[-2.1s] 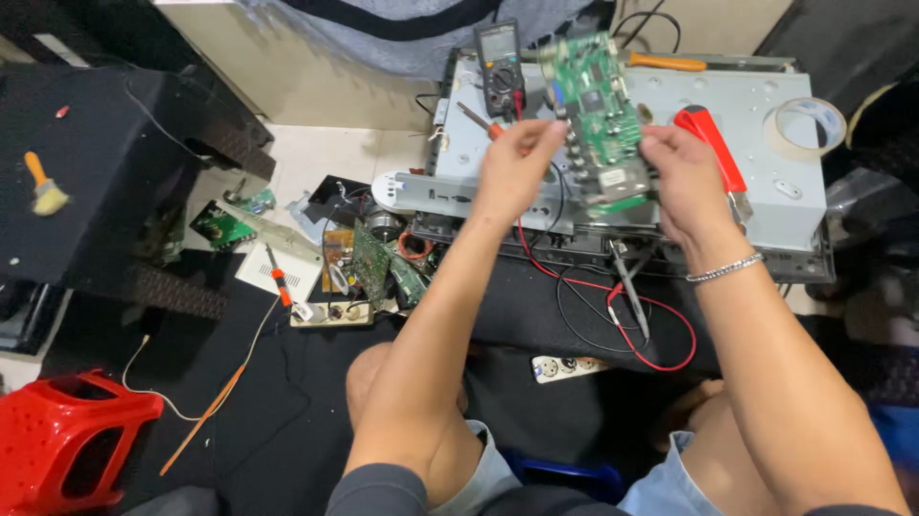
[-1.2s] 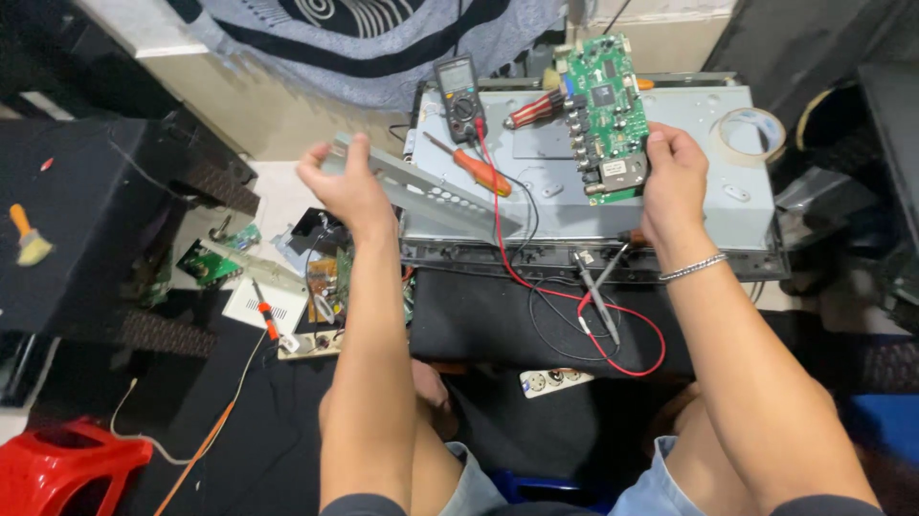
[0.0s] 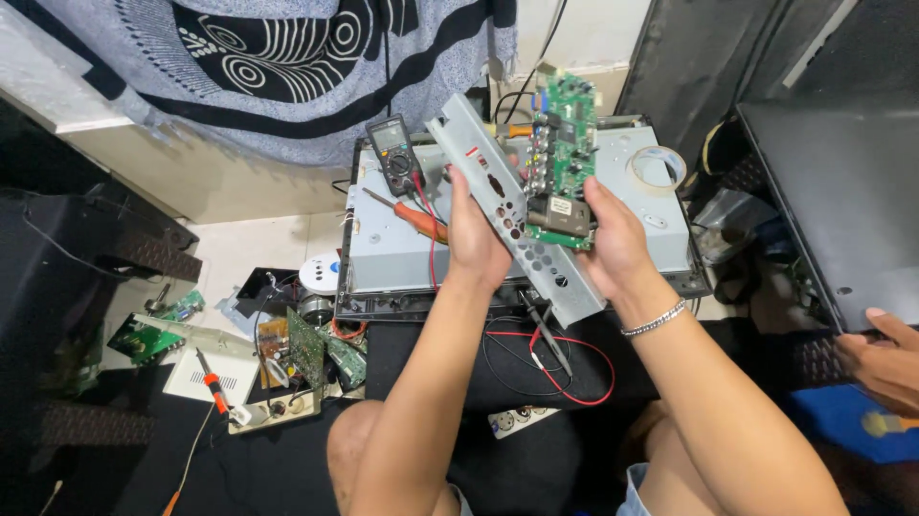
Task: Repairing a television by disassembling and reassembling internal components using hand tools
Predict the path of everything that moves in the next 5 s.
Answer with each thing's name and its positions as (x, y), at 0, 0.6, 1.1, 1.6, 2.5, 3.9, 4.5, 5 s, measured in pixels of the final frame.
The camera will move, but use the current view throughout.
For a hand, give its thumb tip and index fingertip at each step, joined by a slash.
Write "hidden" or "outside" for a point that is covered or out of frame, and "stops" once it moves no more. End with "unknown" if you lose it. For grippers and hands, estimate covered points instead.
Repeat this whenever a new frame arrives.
green circuit board: (563, 158) (531, 171) (515, 183) (512, 187) (523, 191) (530, 196) (516, 208) (488, 215)
grey metal port bracket: (513, 212) (489, 203) (487, 203) (483, 201) (490, 201) (486, 187) (475, 198) (447, 204)
long wooden-handled screwdriver: (618, 260) (618, 260) (618, 260) (618, 260) (618, 260) hidden hidden (568, 276)
left hand: (458, 168)/(495, 149) (456, 151)/(483, 144) (472, 146)/(401, 197) (470, 153)/(411, 191) (477, 171)/(481, 156) (555, 193)/(522, 171) (518, 206)/(494, 192) (485, 217)/(460, 201)
right hand: (587, 174)/(562, 174) (564, 210)/(569, 198) (545, 223)/(551, 210) (536, 234)/(552, 215) (535, 232)/(550, 221) (547, 205)/(532, 197) (543, 207)/(537, 209) (600, 274)/(591, 263)

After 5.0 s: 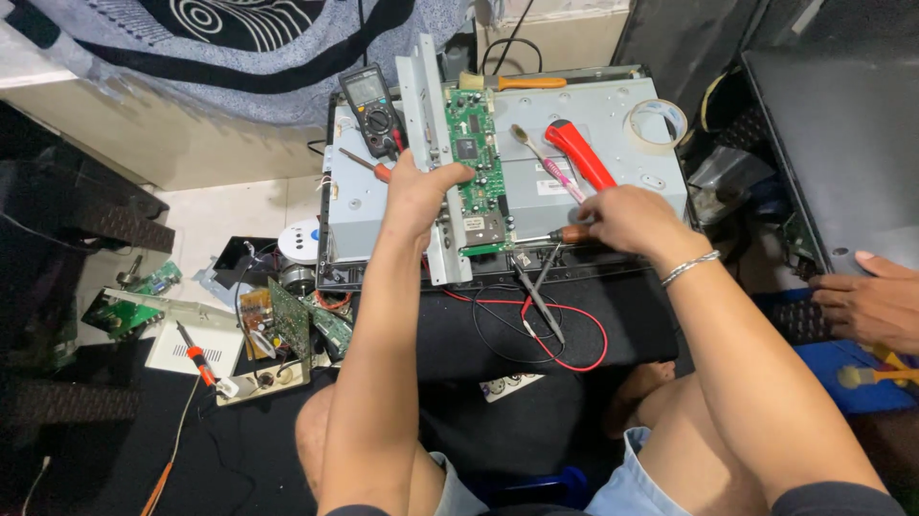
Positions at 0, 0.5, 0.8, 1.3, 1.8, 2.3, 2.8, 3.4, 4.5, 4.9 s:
green circuit board: (475, 169) (443, 167) (431, 168) (437, 172) (450, 160) (438, 213) (436, 211) (433, 209) (351, 154) (363, 157)
grey metal port bracket: (431, 158) (397, 155) (384, 155) (393, 153) (423, 131) (427, 131) (427, 129) (424, 138) (308, 155) (323, 156)
long wooden-handled screwdriver: (560, 235) (561, 233) (567, 228) (665, 178) (600, 182) (593, 185) (587, 182) (608, 184) (537, 236) (556, 241)
left hand: (473, 172)/(445, 154) (427, 176)/(400, 164) (429, 166)/(401, 156) (433, 176)/(407, 153) (445, 177)/(411, 152) (437, 183)/(402, 149) (435, 188)/(403, 154) (436, 187)/(400, 150) (344, 155)/(303, 134) (357, 163)/(318, 141)
right hand: (593, 232)/(584, 221) (582, 239)/(577, 214) (594, 234)/(587, 205) (692, 189)/(690, 181) (659, 212)/(642, 180) (652, 213)/(636, 180) (646, 208)/(632, 177) (656, 206)/(658, 207) (571, 250)/(551, 232) (513, 305)/(535, 266)

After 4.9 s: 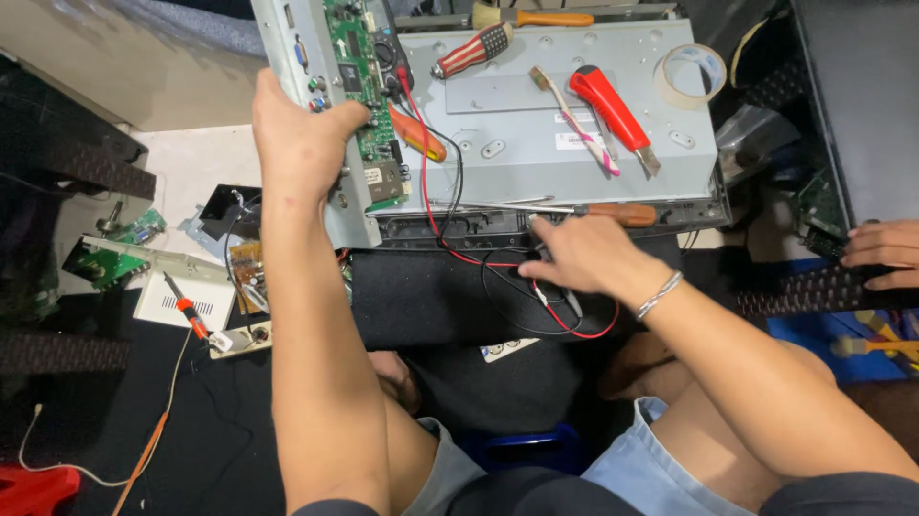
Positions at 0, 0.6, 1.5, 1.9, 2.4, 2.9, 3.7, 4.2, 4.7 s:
green circuit board: (365, 103) (411, 101) hidden hidden hidden hidden hidden hidden hidden
grey metal port bracket: (319, 100) (365, 91) (524, 116) (523, 110) (522, 109) (519, 111) (524, 107) (522, 109) (510, 117)
left hand: (358, 110)/(312, 82) (408, 109)/(363, 78) (545, 146)/(500, 120) (530, 147)/(495, 121) (530, 146)/(492, 119) (520, 155)/(493, 124) (526, 144)/(493, 116) (531, 144)/(492, 117) (516, 145)/(479, 118)
right hand: (521, 273)/(545, 233) (512, 257)/(524, 241) (549, 142)/(550, 136) (535, 142)/(540, 142) (540, 128)/(547, 156) (537, 133)/(536, 151) (537, 138)/(545, 144) (533, 134)/(541, 155) (524, 138)/(525, 145)

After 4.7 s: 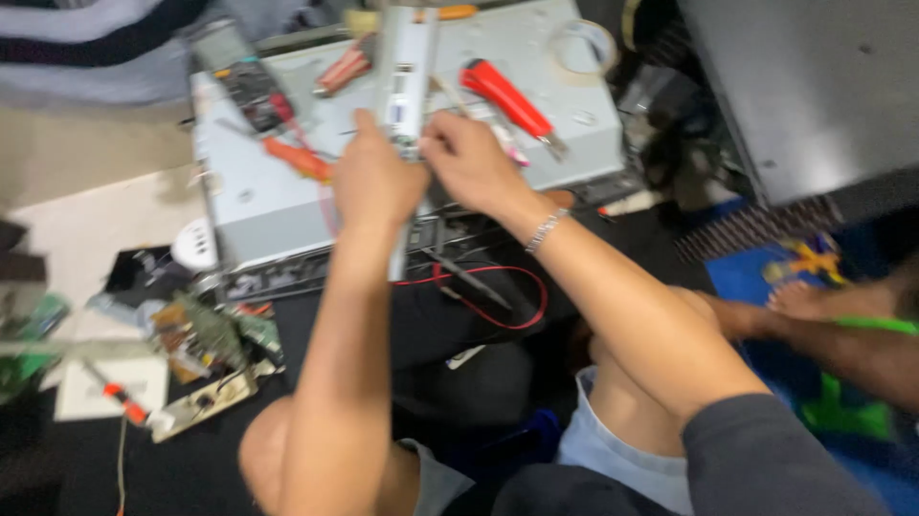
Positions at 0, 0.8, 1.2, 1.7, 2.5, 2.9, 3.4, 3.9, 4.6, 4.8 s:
green circuit board: hidden (429, 94) (409, 135) (373, 162) (355, 160) (348, 165) (350, 163) (352, 162) (244, 155) (239, 159)
grey metal port bracket: (405, 122) (383, 104) (373, 107) (329, 108) (300, 107) (295, 109) (297, 105) (302, 103) (162, 111) (156, 113)
long wooden-handled screwdriver: (553, 199) (553, 199) (553, 199) (553, 199) (553, 199) (553, 199) (553, 199) (449, 214) (462, 189) (454, 196)
left hand: (418, 150)/(373, 129) (385, 156)/(348, 100) (370, 157)/(340, 114) (350, 151)/(307, 134) (324, 155)/(274, 132) (321, 160)/(273, 137) (316, 160)/(270, 133) (324, 156)/(275, 132) (209, 163)/(149, 144) (203, 172)/(140, 149)
right hand: (422, 142)/(426, 148) (423, 141)/(426, 139) (437, 106)/(444, 102) (553, 119)/(540, 112) (528, 128)/(532, 101) (502, 142)/(494, 127) (485, 216)/(480, 202) (473, 217)/(467, 199) (491, 190)/(489, 181) (489, 195)/(481, 186)

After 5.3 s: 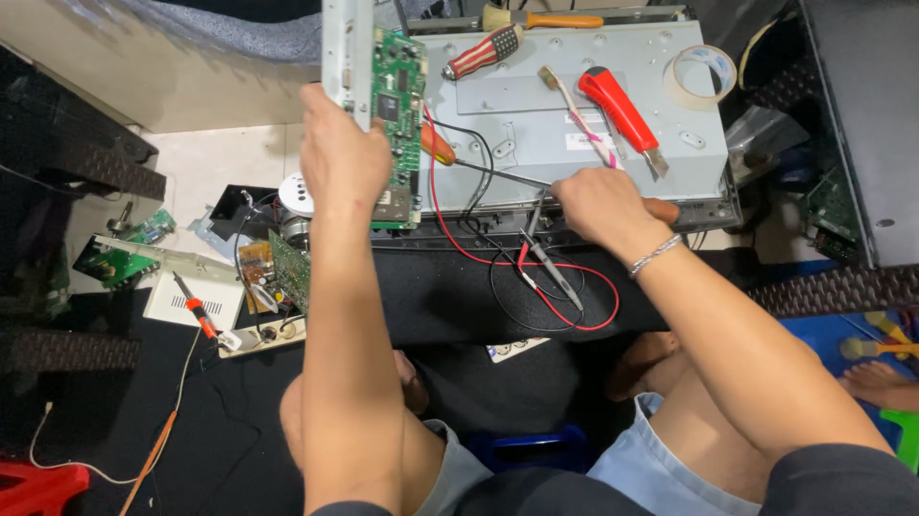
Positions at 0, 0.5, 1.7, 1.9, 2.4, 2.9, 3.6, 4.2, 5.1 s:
green circuit board: (398, 129) (445, 130) (457, 130) (457, 132) (451, 136) (445, 137) (469, 128) (529, 95) hidden
grey metal port bracket: (349, 83) (403, 81) (421, 82) (421, 81) (414, 83) (411, 81) (434, 72) (499, 71) (507, 98)
long wooden-handled screwdriver: (553, 186) (565, 182) (568, 183) (569, 183) (577, 183) (572, 183) (670, 201) stops
thin metal tweezers: (526, 197) (526, 197) (526, 197) (526, 197) (499, 198) (493, 196) (554, 144) (572, 128) (543, 122)
left hand: (373, 129)/(333, 108) (421, 128)/(384, 103) (432, 127)/(398, 101) (431, 128)/(396, 101) (424, 130)/(388, 106) (421, 132)/(382, 101) (443, 125)/(407, 100) (497, 125)/(468, 78) (481, 117)/(476, 97)
right hand: (578, 201)/(568, 201) (561, 194)/(559, 192) (552, 197)/(548, 197) (545, 194)/(543, 194) (541, 191)/(538, 192) (539, 188)/(535, 186) (596, 121)/(595, 113) (575, 133)/(573, 126) (547, 147)/(544, 143)

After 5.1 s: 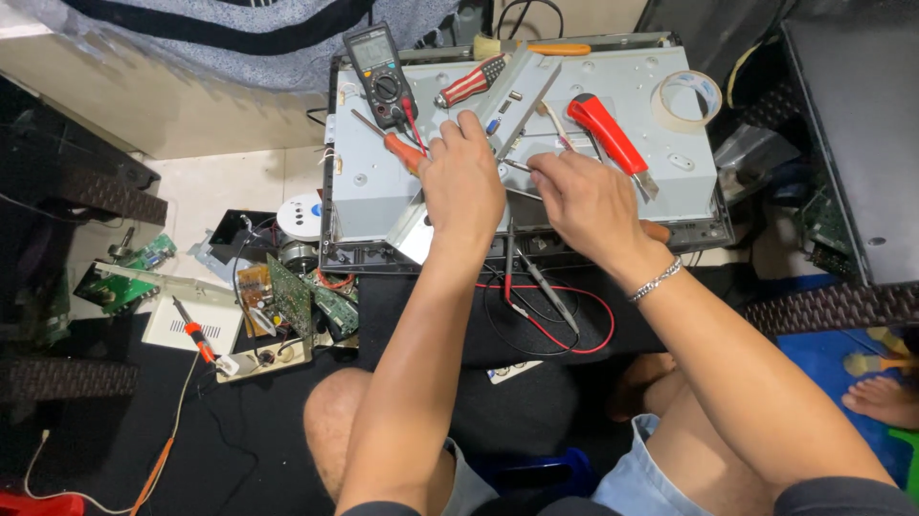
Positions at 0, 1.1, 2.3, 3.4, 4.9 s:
grey metal port bracket: (495, 129) (508, 135) (499, 134) (504, 135) (468, 108)
thin metal tweezers: (518, 166) (521, 170) (520, 167) (512, 170) (572, 138)
left hand: (471, 147)/(464, 128) (481, 142)/(475, 129) (475, 145)/(472, 134) (483, 143)/(477, 137) (500, 96)/(477, 107)
right hand: (535, 176)/(532, 171) (535, 175)/(542, 181) (535, 173)/(539, 178) (527, 177)/(536, 183) (543, 147)/(548, 136)

